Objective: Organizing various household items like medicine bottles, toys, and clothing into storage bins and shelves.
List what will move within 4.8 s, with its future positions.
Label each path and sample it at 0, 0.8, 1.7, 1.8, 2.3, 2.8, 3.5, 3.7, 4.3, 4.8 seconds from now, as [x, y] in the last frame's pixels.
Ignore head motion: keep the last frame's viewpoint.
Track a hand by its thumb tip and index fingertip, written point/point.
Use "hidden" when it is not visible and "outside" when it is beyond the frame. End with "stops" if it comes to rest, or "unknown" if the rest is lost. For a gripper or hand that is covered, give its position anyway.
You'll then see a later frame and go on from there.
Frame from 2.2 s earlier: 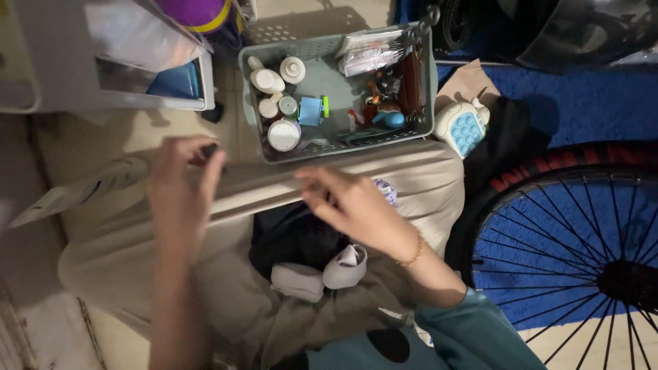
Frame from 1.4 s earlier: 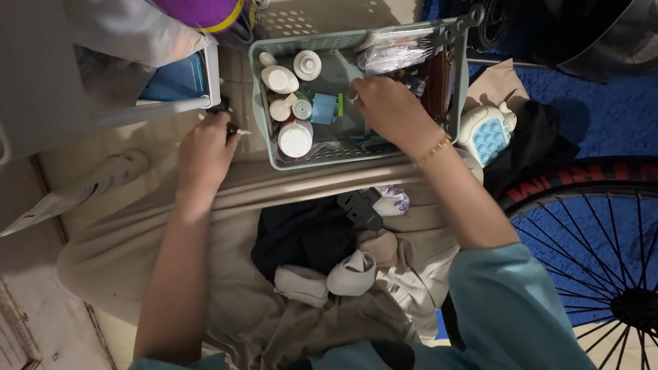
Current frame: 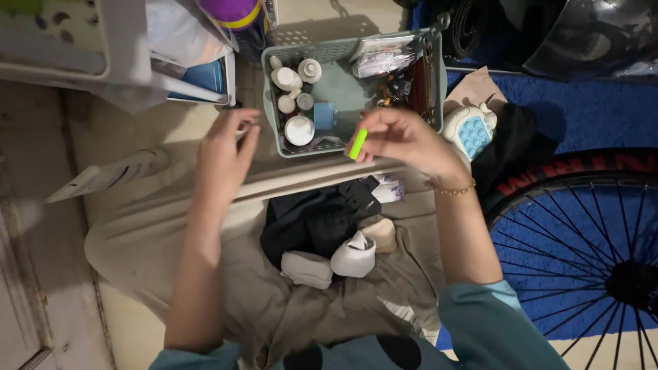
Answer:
cream and blue pop-it game toy: [471, 133] [471, 133] [463, 116] [460, 115] [504, 118] [403, 163] [266, 183] [261, 175] [267, 167] [278, 172]
light blue battery cover: [324, 115] [324, 115] [324, 115] [324, 115] [324, 115] [324, 115] [324, 115] [324, 115] [336, 103] [331, 183]
small lime green stick: [358, 144] [256, 141] [256, 133] [254, 132] [249, 143] stops
left hand: [259, 131]/[253, 118] [259, 142]/[253, 132] [255, 140]/[252, 123] [257, 140]/[251, 124] [257, 153]/[247, 142] [291, 191]/[284, 165] [226, 184]/[247, 166] [223, 178]/[243, 161] [228, 174]/[240, 156] [247, 180]/[257, 163]
right hand: [366, 146]/[358, 139] [478, 119]/[474, 112] [439, 133]/[487, 106] [435, 136]/[486, 104] [494, 120]/[527, 113] [462, 156]/[424, 141] [345, 107]/[351, 98] [329, 119]/[343, 102] [347, 106]/[357, 94] [350, 179]/[347, 169]

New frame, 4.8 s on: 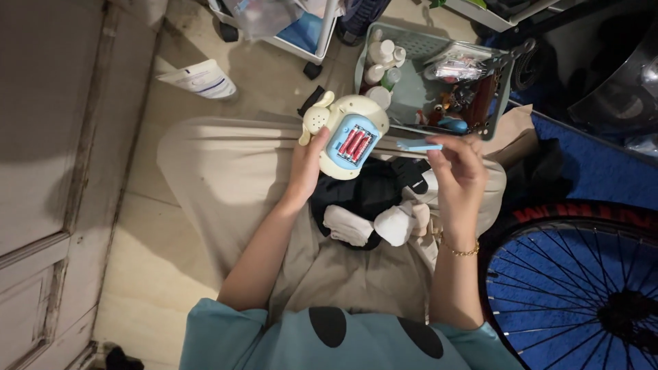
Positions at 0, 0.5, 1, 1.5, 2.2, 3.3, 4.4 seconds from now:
cream and blue pop-it game toy: [347, 136] [349, 157] [346, 159] [344, 158] [341, 160] [343, 159] [349, 155]
light blue battery cover: [419, 147] [403, 168] [345, 169] [344, 169] [342, 172] [344, 169] [354, 165]
left hand: [322, 131]/[330, 122] [323, 135]/[336, 140] [319, 136]/[334, 134] [319, 135]/[335, 135] [323, 136]/[339, 143] [320, 132]/[336, 134] [341, 162]/[340, 124]
right hand: [427, 154]/[429, 144] [430, 166]/[432, 158] [353, 159]/[348, 149] [348, 161]/[344, 151] [348, 167]/[345, 155] [347, 160]/[344, 150] [354, 157]/[371, 114]

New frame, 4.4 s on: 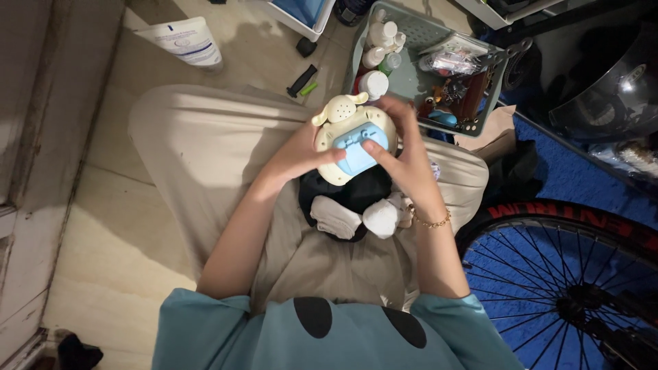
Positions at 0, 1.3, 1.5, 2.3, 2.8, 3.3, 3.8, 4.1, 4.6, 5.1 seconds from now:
cream and blue pop-it game toy: [354, 142] [356, 142] [356, 142] [376, 204] [310, 49] [305, 52] [301, 46] [298, 50] stops
light blue battery cover: [359, 152] [360, 157] [360, 157] [396, 189] [313, 27] hidden hidden hidden hidden hidden
left hand: [344, 149]/[346, 108] [356, 152]/[358, 112] [356, 153]/[358, 112] [363, 209]/[390, 152] [307, 76]/[291, 29] [301, 62]/[286, 30] [291, 59]/[281, 16] [291, 62]/[270, 15] [275, 49]/[261, 17] [307, 28]/outside
right hand: [361, 144]/[382, 101] [368, 139]/[383, 111] [367, 140]/[382, 112] [377, 151]/[351, 151] [481, 117]/[446, 106] [510, 131]/[488, 119] [541, 131]/[527, 120] [534, 125]/[525, 118] [489, 104]/[499, 98] [459, 94]/[481, 81]

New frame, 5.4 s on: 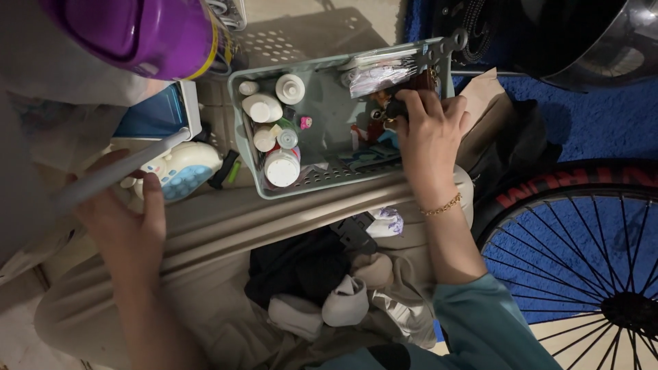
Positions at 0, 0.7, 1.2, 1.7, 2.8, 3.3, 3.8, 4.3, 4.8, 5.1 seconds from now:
red sticky rubber toy: [368, 132] [368, 132] [373, 133] [370, 131] [384, 198] [360, 190] [335, 181] [338, 183] [334, 188] [315, 182]
long white paper strip: [355, 139] [355, 139] hidden hidden [394, 245] [371, 233] [361, 233] [359, 244] [364, 252] [372, 259]
left hand: [152, 183]/[125, 161] [154, 213]/[152, 205] [359, 129]/[362, 127] [371, 129]/[364, 130] [383, 193]/[389, 196] [347, 197]/[356, 190] [319, 193]/[329, 186] [320, 200]/[333, 192] [316, 201]/[330, 193] [303, 196]/[322, 193]
right hand: [403, 119]/[402, 94] [482, 109]/[484, 99] [513, 123]/[505, 118] [506, 118]/[499, 115] [462, 196]/[440, 184] [379, 241]/[375, 228] [373, 257]/[374, 248] [384, 243]/[376, 238] [374, 249]/[369, 245] [383, 253]/[374, 255]

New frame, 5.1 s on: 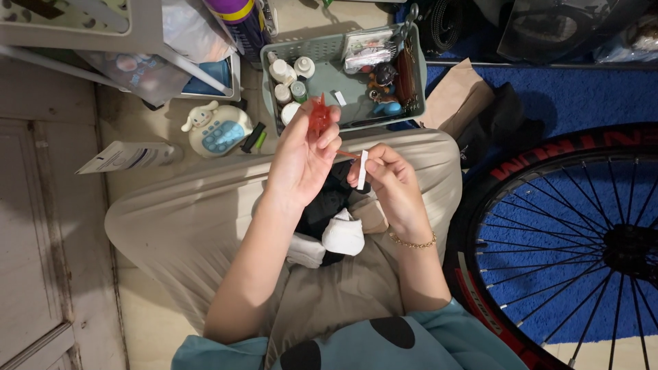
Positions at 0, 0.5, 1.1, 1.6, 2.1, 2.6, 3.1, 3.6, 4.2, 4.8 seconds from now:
red sticky rubber toy: [320, 116] [305, 114] [168, 183] [159, 194] [156, 178] [159, 170] [163, 170] [177, 186] [174, 192] [178, 186]
long white paper strip: [363, 170] [383, 166] [394, 168] [374, 137] [347, 96] [333, 91] hidden hidden hidden hidden
left hand: [308, 107]/[322, 102] [294, 104]/[309, 104] [144, 185]/[164, 170] [138, 196]/[158, 183] [134, 180]/[156, 173] [137, 170]/[159, 165] [142, 169]/[162, 157] [157, 184]/[178, 172] [155, 190]/[175, 178] [157, 184]/[177, 171]
right hand: [371, 161]/[365, 166] [388, 158]/[381, 166] [383, 169]/[386, 171] [373, 134]/[375, 143] [344, 82]/[346, 72] [334, 90]/[329, 74] [298, 82]/[295, 75] [221, 151]/[223, 147] [233, 152]/[234, 147] [228, 165]/[237, 160]

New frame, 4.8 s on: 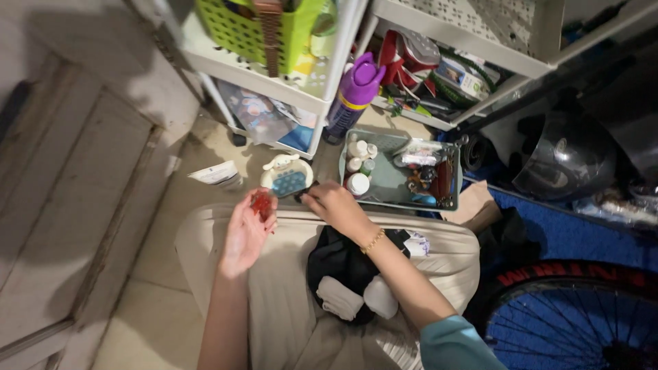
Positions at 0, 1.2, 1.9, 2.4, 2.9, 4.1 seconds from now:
red sticky rubber toy: [262, 205] [233, 205] [226, 205] [226, 205] [236, 203] [333, 199]
left hand: [248, 197]/[266, 193] [213, 197]/[233, 199] [210, 196]/[228, 201] [209, 197]/[229, 200] [215, 196]/[238, 199] [339, 204]/[342, 191]
right hand: [305, 200]/[312, 198] [457, 189]/[460, 184] [423, 193]/[438, 186] [428, 192]/[436, 183] [407, 182]/[409, 174] [374, 206]/[362, 197]

